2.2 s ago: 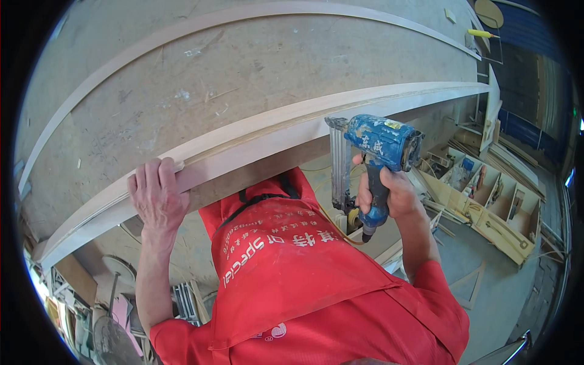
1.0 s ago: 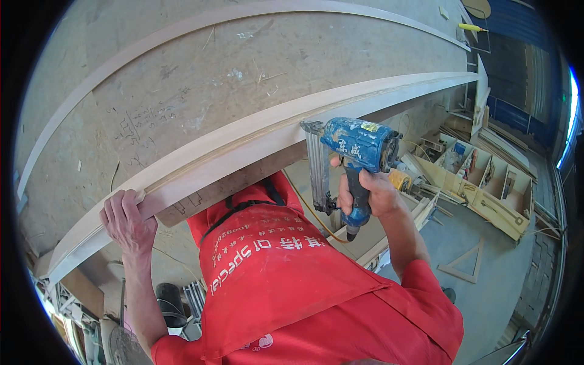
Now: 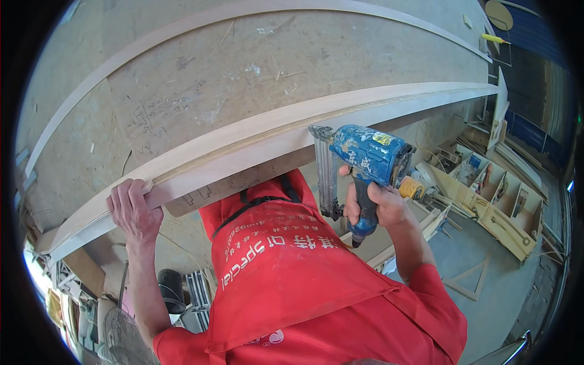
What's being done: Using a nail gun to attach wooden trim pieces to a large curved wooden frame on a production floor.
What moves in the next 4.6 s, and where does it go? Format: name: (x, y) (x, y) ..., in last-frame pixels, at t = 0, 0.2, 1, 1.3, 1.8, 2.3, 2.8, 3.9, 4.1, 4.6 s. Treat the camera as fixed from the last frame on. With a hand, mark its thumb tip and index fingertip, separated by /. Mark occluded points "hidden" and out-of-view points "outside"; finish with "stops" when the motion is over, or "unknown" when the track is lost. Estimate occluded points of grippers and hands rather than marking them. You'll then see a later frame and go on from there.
blue pneumatic nail gun: (363, 162) (357, 166) (217, 226) (202, 231) (203, 242) (158, 256) (142, 260) (88, 279) stops
long L-shaped wooden frame: (287, 128) (281, 131) (197, 167) (179, 175) (165, 191) (154, 197) (129, 212) (81, 245) (82, 244) (85, 240)
short wooden stick: (145, 187) (142, 190) (86, 228) (84, 229) (84, 234) (85, 234) (82, 236) (49, 265) stops
left hand: (141, 195)/(139, 181) (138, 197)/(136, 185) (87, 234)/(79, 225) (84, 234)/(78, 227) (84, 238)/(79, 233) (85, 238)/(80, 234) (82, 242)/(78, 237) (61, 255)/(56, 252) stops
right hand: (373, 186)/(341, 170) (366, 187)/(335, 171) (215, 252)/(211, 224) (197, 253)/(199, 226) (200, 264)/(202, 235) (158, 281)/(161, 253) (140, 281)/(149, 256) (89, 293)/(93, 275) stops

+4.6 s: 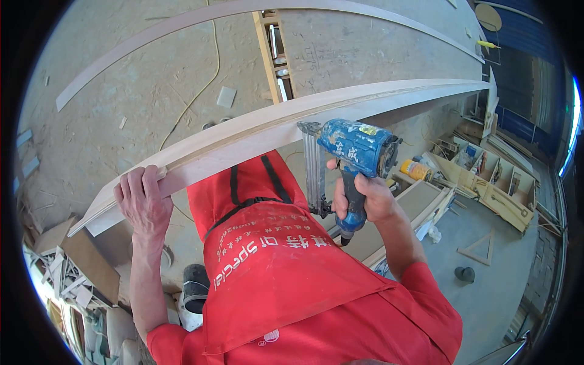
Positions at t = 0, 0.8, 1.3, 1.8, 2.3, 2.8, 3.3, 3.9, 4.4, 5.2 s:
blue pneumatic nail gun: (351, 155) (340, 140) (336, 134) (310, 118) (279, 155) (250, 194) (244, 198) (170, 250) (154, 254) (124, 260)
long L-shaped wooden frame: (365, 99) (319, 69) (306, 58) (241, 44) (197, 81) (196, 125) (184, 133) (140, 200) (124, 214) (110, 217)
short wooden stick: (109, 205) (107, 187) (110, 174) (122, 165) (68, 206) (65, 232) (62, 235) (63, 247) (61, 249) (60, 244)
left hand: (152, 181)/(153, 168) (149, 171)/(149, 154) (152, 167)/(151, 146) (127, 165)/(120, 153) (109, 198)/(100, 180) (105, 224)/(91, 205) (100, 223)/(86, 207) (96, 234)/(83, 225) (95, 242)/(78, 233) (93, 244)/(75, 232)
right hand: (360, 175)/(329, 163) (345, 164)/(320, 151) (335, 158)/(316, 146) (302, 139)/(295, 129) (276, 177)/(268, 160) (252, 225)/(239, 197) (244, 229)/(234, 199) (170, 281)/(171, 246) (150, 281)/(157, 250) (120, 288)/(131, 258)

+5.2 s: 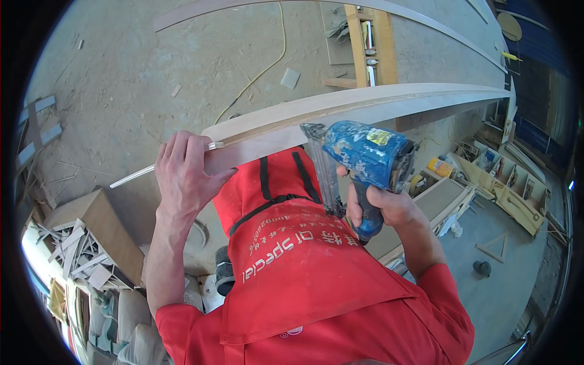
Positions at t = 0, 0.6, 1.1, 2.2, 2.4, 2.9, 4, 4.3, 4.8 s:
blue pneumatic nail gun: (363, 160) (324, 164) (331, 180) (414, 182) (417, 173) (431, 179) (472, 172) (481, 155) (492, 145)
long L-shaped wooden frame: (415, 99) (376, 98) (398, 122) (485, 95) (468, 84) (462, 94) (502, 90) (507, 90) (411, 37)
short wooden stick: (151, 170) (144, 170) (152, 187) (168, 191) (184, 176) (180, 229) (462, 52) (469, 59) (498, 75)
left hand: (225, 171)/(206, 146) (212, 168)/(190, 151) (202, 189)/(174, 164) (211, 130)/(212, 113) (221, 119)/(221, 103) (216, 142)/(198, 131) (490, 81)/(489, 77) (493, 79)/(493, 76) (511, 90)/(511, 85)
right hand: (369, 189)/(339, 170) (321, 199)/(307, 176) (325, 214)/(314, 204) (408, 197)/(401, 216) (410, 186)/(406, 201) (427, 187)/(423, 196) (472, 171)/(467, 174) (480, 156)/(479, 158) (491, 145)/(490, 148)

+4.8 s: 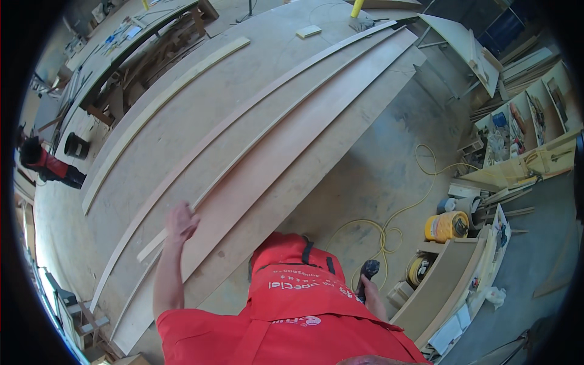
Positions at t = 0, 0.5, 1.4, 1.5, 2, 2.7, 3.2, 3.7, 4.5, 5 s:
blue pneumatic nail gun: (369, 272) (408, 208) (453, 135) (459, 126) (461, 80) (432, 21) outside outside (384, 7) (384, 7)
long L-shaped wooden frame: (251, 173) (251, 173) (380, 59) (382, 60) (384, 61) (400, 49) (373, 139) (373, 139) (387, 78) (382, 62)
short wooden stick: (159, 240) (231, 122) (262, 107) stops
left hand: (193, 216)/(187, 208) (292, 87)/(284, 75) (367, 54)/(361, 54) (368, 55)/(361, 55) (366, 52)/(361, 50) (394, 44)/(383, 35) (436, 54)/(429, 52) (442, 61)/(438, 63) (404, 78)/(389, 66) (394, 68)/(376, 54)
right hand: (363, 275)/(360, 284) (408, 198)/(406, 207) (455, 124)/(454, 128) (460, 111)/(461, 117) (460, 65)/(460, 69) (438, 20)/(433, 15) outside outside (405, 50)/(406, 48) (396, 44)/(396, 42)

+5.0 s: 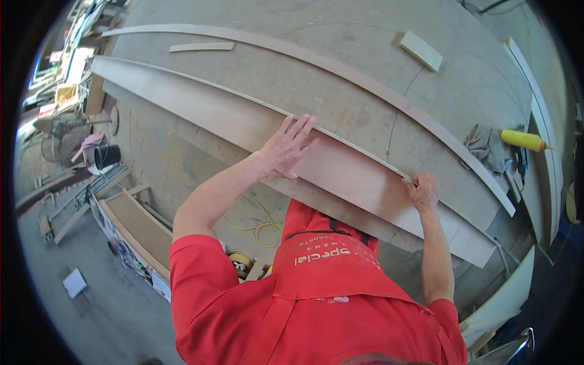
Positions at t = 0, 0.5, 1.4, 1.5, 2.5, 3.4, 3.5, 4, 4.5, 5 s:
long L-shaped wooden frame: (315, 153) (295, 140) (246, 123) (246, 120) (235, 120) (237, 123) (244, 125) (352, 119) (298, 93) (345, 120)
left hand: (294, 175)/(316, 138) (288, 164)/(300, 135) (249, 152)/(258, 118) (243, 148)/(258, 114) (226, 153)/(227, 147) (246, 180)/(246, 179) (231, 158)/(231, 156) (248, 74)/(244, 66) (231, 67)/(235, 54) (322, 96)/(335, 81)
right hand: (404, 182)/(414, 183) (385, 224)/(392, 200) (364, 195)/(388, 163) (357, 203)/(377, 166) (359, 230)/(368, 228) (407, 242)/(412, 235) (387, 213)/(390, 209) (400, 162)/(404, 160) (375, 149)/(380, 143) (425, 169)/(429, 162)

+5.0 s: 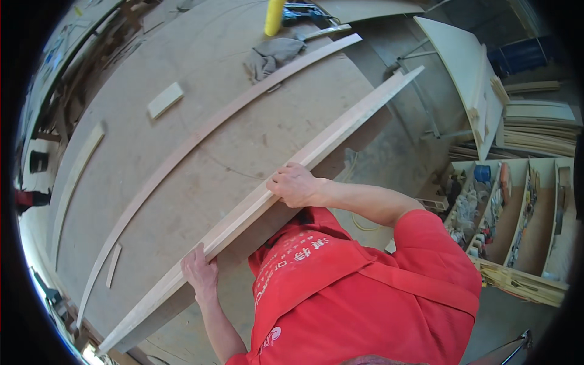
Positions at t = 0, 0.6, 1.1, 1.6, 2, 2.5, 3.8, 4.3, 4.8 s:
long L-shaped wooden frame: (245, 214) (255, 195) (228, 229) (224, 244) stops
long thin wooden trim strip: (169, 163) (169, 163) (169, 163) (170, 184) (172, 195) (187, 203) (259, 273) (250, 311) outside
left hand: (211, 256)/(202, 247) (198, 213)/(196, 203) (175, 247)/(160, 225) (189, 279)/(161, 274) (197, 294)/(175, 295) (196, 297)/(177, 300) outside unknown
right hand: (285, 192)/(280, 187) (270, 148)/(268, 145) (210, 128)/(204, 115) (180, 151)/(174, 139) (177, 172)/(178, 163) (200, 189)/(199, 176) (402, 308)/(398, 293) (389, 313)/(380, 301) (384, 321)/(375, 300)

